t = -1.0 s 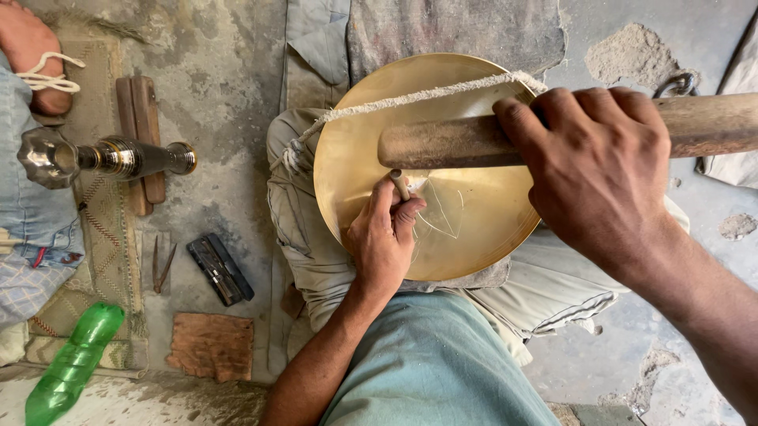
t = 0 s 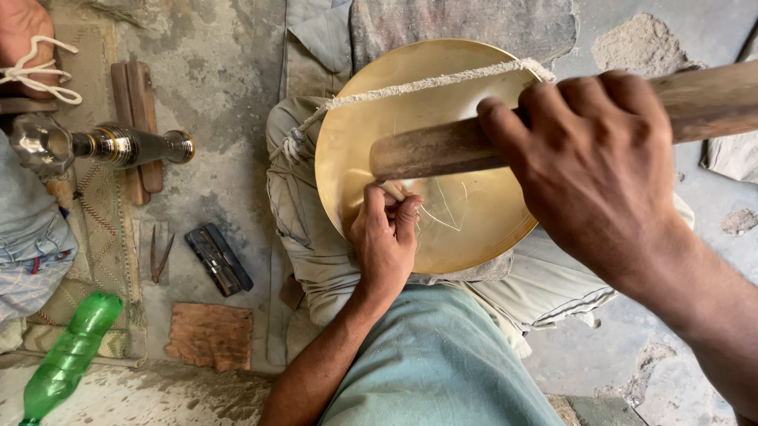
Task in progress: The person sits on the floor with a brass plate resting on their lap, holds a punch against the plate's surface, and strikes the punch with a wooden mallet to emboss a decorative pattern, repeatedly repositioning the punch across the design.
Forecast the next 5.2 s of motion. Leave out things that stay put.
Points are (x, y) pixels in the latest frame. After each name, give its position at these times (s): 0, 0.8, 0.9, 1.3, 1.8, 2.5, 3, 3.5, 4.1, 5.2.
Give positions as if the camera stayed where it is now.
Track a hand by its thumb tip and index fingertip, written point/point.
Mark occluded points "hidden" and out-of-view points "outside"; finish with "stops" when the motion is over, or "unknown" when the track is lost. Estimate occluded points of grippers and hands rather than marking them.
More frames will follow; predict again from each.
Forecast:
wooden mallet stick: (580, 124) (555, 131) (484, 145) (560, 157) (569, 170) (556, 181) (564, 268) (535, 301) (604, 282) (588, 192)
small metal punch: (396, 194) (397, 205) (391, 202) (393, 216) (403, 185) (413, 190) (461, 214) (467, 251) (470, 215) (414, 189)
left hand: (419, 196)/(400, 198) (419, 204)/(402, 205) (419, 203)/(401, 205) (413, 206)/(396, 199) (422, 196)/(407, 180) (433, 206)/(414, 194) (449, 225)/(466, 209) (451, 236)/(484, 241) (444, 219)/(479, 206) (427, 196)/(411, 184)
right hand: (515, 125)/(501, 104) (466, 143)/(459, 107) (477, 151)/(447, 109) (490, 163)/(469, 131) (559, 181)/(550, 117) (564, 192)/(542, 134) (560, 291)/(576, 236) (528, 321)/(554, 286) (544, 295)/(580, 277) (589, 203)/(547, 153)

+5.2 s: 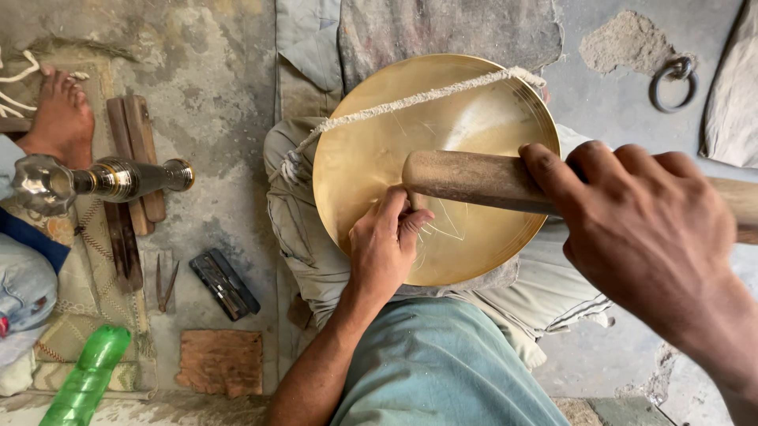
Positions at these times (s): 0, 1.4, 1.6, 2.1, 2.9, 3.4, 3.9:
wooden mallet stick: (592, 192) (632, 229) (632, 228) (607, 206) (587, 172) (587, 188) (567, 171)
small metal punch: (416, 201) (452, 205) (459, 211) (447, 205) (413, 206) (413, 200) (407, 202)
left hand: (430, 207)/(412, 196) (455, 229)/(454, 196) (458, 232)/(467, 199) (448, 220)/(448, 195) (434, 219)/(414, 211) (434, 212)/(418, 209) (431, 212)/(412, 212)
right hand: (594, 203)/(547, 155) (628, 247)/(618, 184) (632, 245)/(629, 181) (611, 209)/(582, 166) (556, 181)/(517, 132) (582, 202)/(560, 143) (558, 190)/(545, 115)

